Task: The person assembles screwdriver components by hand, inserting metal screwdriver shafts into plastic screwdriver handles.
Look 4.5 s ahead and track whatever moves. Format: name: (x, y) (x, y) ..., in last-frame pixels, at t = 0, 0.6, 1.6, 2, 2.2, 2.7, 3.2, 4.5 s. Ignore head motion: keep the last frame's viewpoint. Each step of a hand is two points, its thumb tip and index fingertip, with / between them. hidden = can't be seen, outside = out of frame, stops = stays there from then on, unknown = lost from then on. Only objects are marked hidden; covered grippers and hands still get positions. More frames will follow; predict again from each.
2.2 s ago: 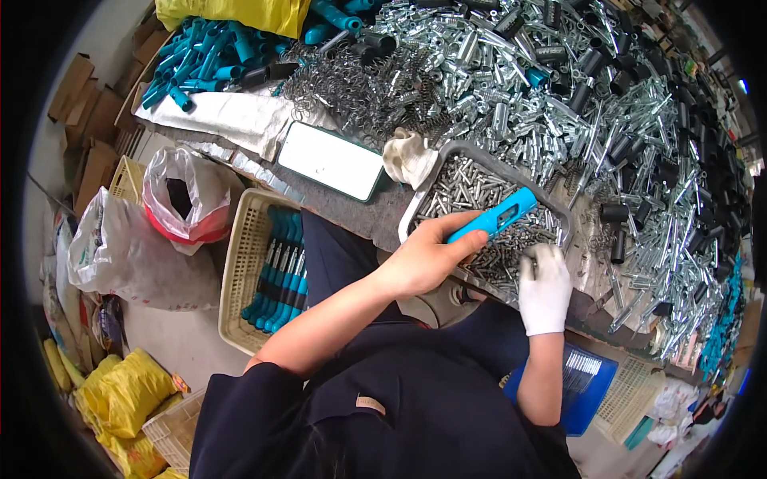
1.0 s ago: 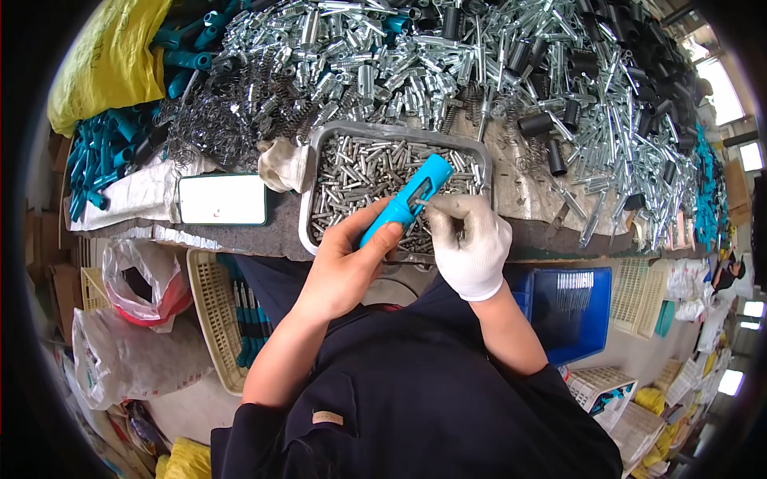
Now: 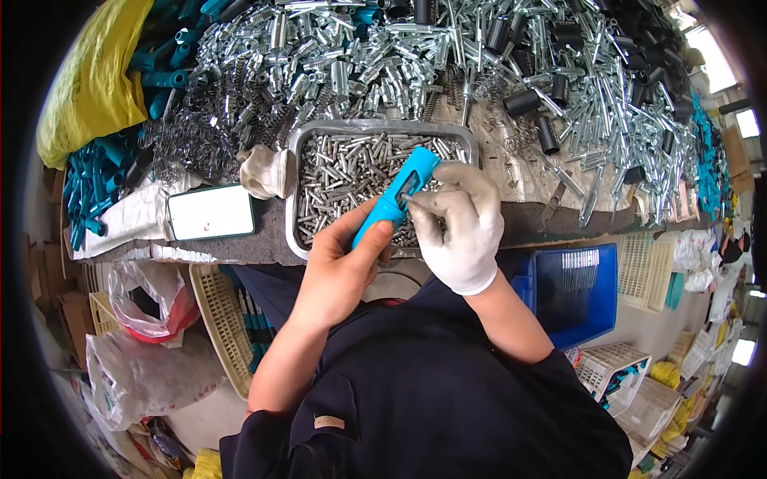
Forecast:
teal slotted barrel with metal shaft: (397, 199) (476, 204) (456, 192) (448, 196) (441, 201) (447, 198) (438, 204) (465, 207)
left hand: (391, 223)/(392, 203) (455, 235)/(445, 226) (403, 198)/(405, 193) (401, 189)/(396, 184) (416, 196)/(408, 190) (431, 213)/(422, 203) (421, 205)/(414, 206) (441, 204)/(437, 196)
right hand: (415, 199)/(427, 200) (489, 209)/(458, 193) (463, 189)/(439, 188) (458, 192)/(433, 190) (452, 195)/(427, 195) (458, 199)/(432, 195) (452, 201)/(427, 202) (482, 195)/(454, 196)

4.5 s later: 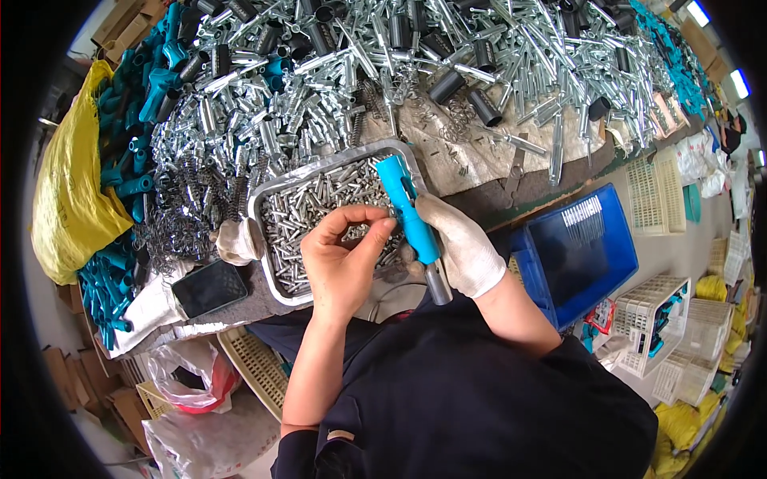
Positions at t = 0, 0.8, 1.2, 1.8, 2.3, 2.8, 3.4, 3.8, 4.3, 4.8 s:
teal slotted barrel with metal shaft: (411, 216) (440, 235) (455, 231) (492, 212) (456, 211) (416, 220) (413, 219) (416, 224) (450, 184) (494, 168)
left hand: (386, 222)/(379, 216) (391, 236)/(388, 235) (357, 212)/(360, 205) (426, 148)/(421, 133) (367, 226)/(366, 219) (387, 226)/(381, 220) (394, 225)/(379, 218) (398, 240)/(393, 225) (464, 248)/(436, 250) (337, 44)/(305, 31)
right hand: (422, 200)/(399, 208) (448, 242)/(436, 218) (464, 214)/(444, 225) (510, 190)/(483, 202) (468, 193)/(445, 204) (434, 194)/(401, 215) (430, 194)/(389, 209) (430, 202)/(392, 225) (462, 181)/(427, 173) (511, 154)/(480, 160)

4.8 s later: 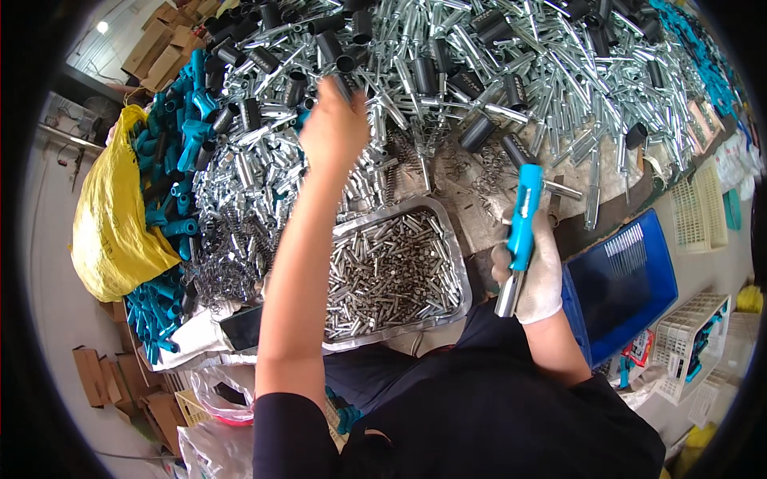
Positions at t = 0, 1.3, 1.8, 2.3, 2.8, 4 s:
teal slotted barrel with metal shaft: (524, 224) (501, 276) (467, 293) (439, 292) (425, 294) (440, 272)
black ribbed plastic sleeve: (343, 87) (493, 239) (453, 267) (426, 286) (417, 291) (426, 257)
left hand: (362, 96)/(329, 82) (390, 171)/(381, 171) (361, 247)/(379, 207) (334, 293)/(360, 236) (323, 279)/(357, 231) (283, 238)/(253, 198)
right hand: (541, 209)/(510, 215) (494, 252)/(491, 253) (454, 288)/(448, 268) (425, 310)/(420, 273) (412, 318)/(405, 276) (419, 282)/(428, 246)

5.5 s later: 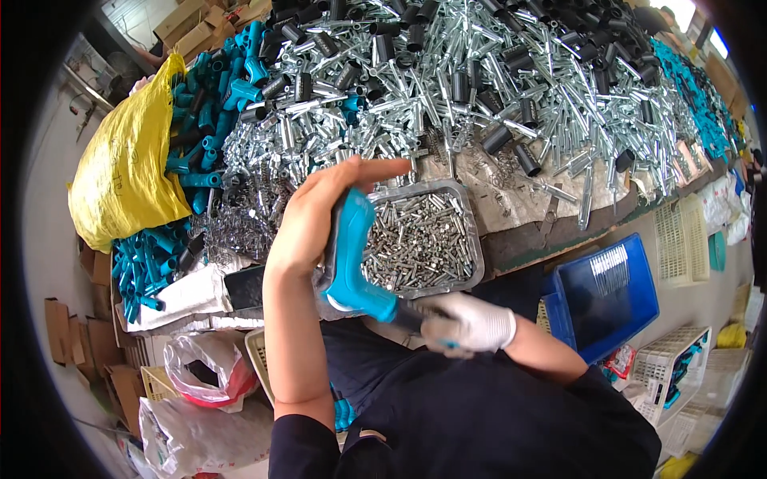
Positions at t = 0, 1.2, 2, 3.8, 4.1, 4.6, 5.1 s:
teal slotted barrel with metal shaft: (439, 329) (460, 266) (533, 246) (519, 255) (523, 256) (526, 284) (442, 308)
black ribbed plastic sleeve: (411, 317) (448, 245) (568, 233) (558, 249) (560, 248) (569, 255) (463, 306)
teal and black pistol-grip handle: (350, 266) (392, 169) (606, 220) (592, 247) (591, 245) (633, 215) (500, 304)
left hand: (355, 158)/(394, 167) (415, 178)/(384, 133) (398, 157)/(403, 138) (436, 272)/(429, 254) (445, 297)/(434, 243) (470, 319)/(468, 298) (411, 306)/(412, 290)
right hand: (423, 331)/(410, 327) (429, 272)/(430, 241) (521, 244)/(481, 235) (479, 262)/(469, 246) (485, 261)/(475, 252) (476, 291)/(483, 295) (484, 313)/(485, 309)

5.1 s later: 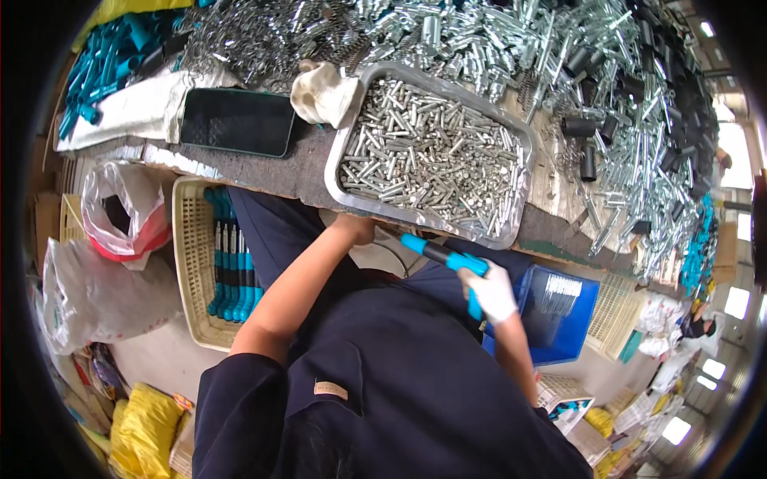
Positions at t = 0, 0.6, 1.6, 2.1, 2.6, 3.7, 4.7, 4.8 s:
teal and black pistol-grip handle: (475, 272) (405, 242) hidden hidden hidden (391, 227) (201, 309) (207, 306)
left hand: (380, 222)/(388, 206) (374, 206)/(373, 182) (316, 322)/(326, 313) (411, 282)/(419, 273) (413, 286)/(418, 277) (442, 265)/(431, 259) (205, 235)/(209, 248) (213, 233)/(216, 247)
right hand: (460, 274)/(461, 269) (396, 245)/(410, 226) (396, 263)/(399, 261) (394, 258)/(398, 260) (384, 244)/(387, 243) (440, 219)/(428, 218) (445, 213)/(429, 213) (445, 214)/(430, 213)

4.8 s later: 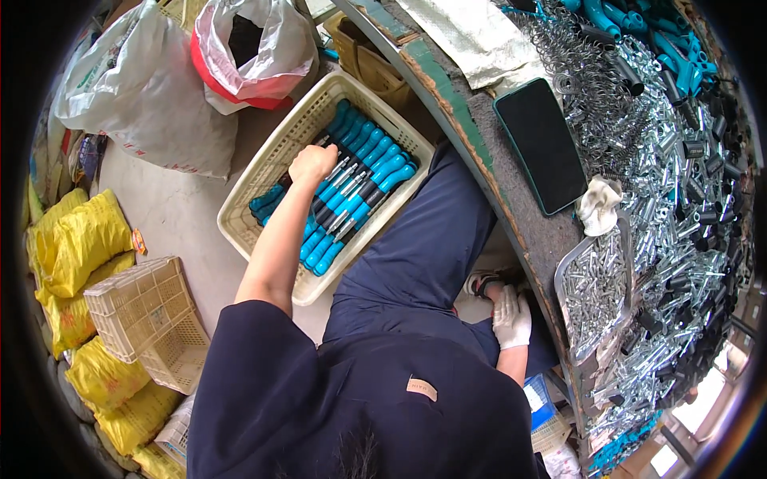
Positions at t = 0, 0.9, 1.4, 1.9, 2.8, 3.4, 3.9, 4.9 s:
long steel rod: hidden hidden (642, 330) (629, 357) (576, 293) (623, 281) (621, 316) hidden
short shiny metal tube: hidden hidden hidden hidden (692, 207) (620, 323) (608, 332) (589, 292)
left hand: (332, 148)/(317, 158) (374, 147)/(375, 152) (509, 210)/(515, 158) (615, 326)/(617, 311) (589, 278)/(573, 291) (637, 262)/(627, 269) (627, 324)/(627, 307) (583, 300)/(571, 299)
right hand: (523, 296)/(511, 285) (504, 328)/(495, 317) (637, 342)/(638, 342) (630, 364)/(624, 360) (672, 217)/(671, 218) (624, 334)/(632, 320) (609, 344)/(597, 330) (640, 308)/(642, 312)

